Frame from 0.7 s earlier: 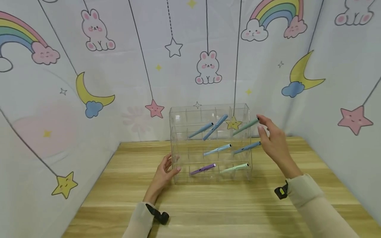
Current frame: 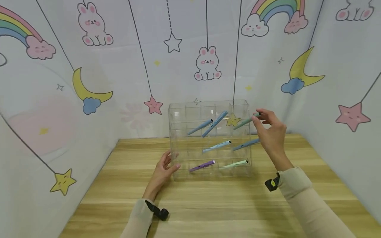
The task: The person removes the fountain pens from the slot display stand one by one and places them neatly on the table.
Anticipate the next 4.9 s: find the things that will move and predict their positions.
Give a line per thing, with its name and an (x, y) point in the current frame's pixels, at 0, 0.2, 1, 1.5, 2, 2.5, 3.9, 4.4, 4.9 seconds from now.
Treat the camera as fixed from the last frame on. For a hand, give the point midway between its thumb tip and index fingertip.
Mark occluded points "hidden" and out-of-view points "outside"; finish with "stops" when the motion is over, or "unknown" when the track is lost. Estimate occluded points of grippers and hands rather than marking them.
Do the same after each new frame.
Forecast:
gray-green fountain pen: (246, 122) (254, 117) (273, 124) (277, 135) (274, 150) (272, 162) (267, 177) stops
right hand: (250, 113) (258, 109) (273, 106) (273, 117) (269, 132) (266, 143) (256, 160) stops

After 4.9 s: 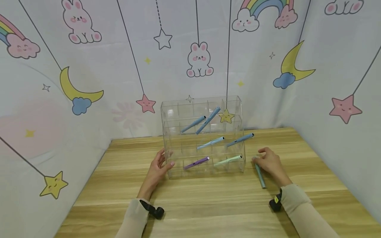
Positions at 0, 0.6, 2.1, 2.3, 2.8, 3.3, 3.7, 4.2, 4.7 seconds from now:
blue fountain pen: (240, 139) (240, 139) (242, 139) (244, 137) (252, 130) (263, 133) (266, 143) (272, 157) (268, 167)
right hand: (252, 154) (259, 137) (246, 131) (247, 129) (256, 121) (262, 120) (263, 125) (263, 138) (258, 148)

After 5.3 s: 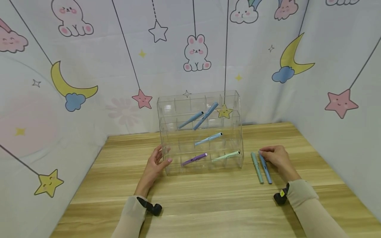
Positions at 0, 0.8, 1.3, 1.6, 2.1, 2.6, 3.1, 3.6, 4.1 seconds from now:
right hand: (255, 150) (256, 150) (255, 138) (251, 130) (241, 121) (226, 117) (217, 114) (208, 115) (200, 113)

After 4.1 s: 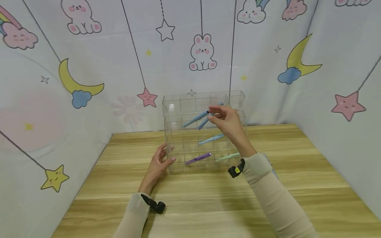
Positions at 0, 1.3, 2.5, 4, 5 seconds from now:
blue fountain pen: (196, 119) (206, 114) (241, 112) (275, 142) (278, 162)
right hand: (205, 113) (215, 108) (246, 96) (264, 123) (266, 142)

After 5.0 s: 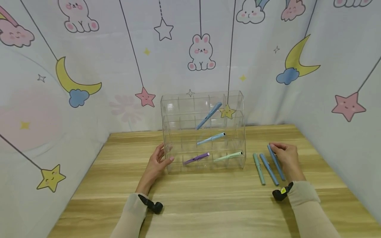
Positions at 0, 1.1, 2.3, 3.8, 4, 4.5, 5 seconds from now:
right hand: (264, 143) (263, 150) (258, 129) (225, 106) (222, 105) (216, 105) (214, 104)

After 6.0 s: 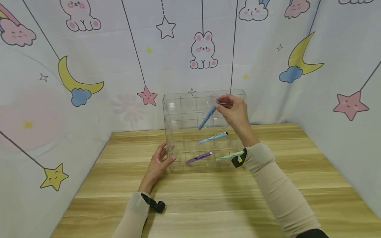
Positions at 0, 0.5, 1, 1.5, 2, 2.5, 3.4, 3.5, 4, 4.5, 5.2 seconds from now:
blue fountain pen: (209, 116) (214, 111) (227, 103) (252, 112) (261, 124) (260, 143) (256, 163) (256, 162) (257, 164) stops
right hand: (213, 103) (218, 98) (233, 90) (248, 91) (256, 104) (252, 124) (249, 143) (249, 143) (247, 145) (246, 147) (251, 139)

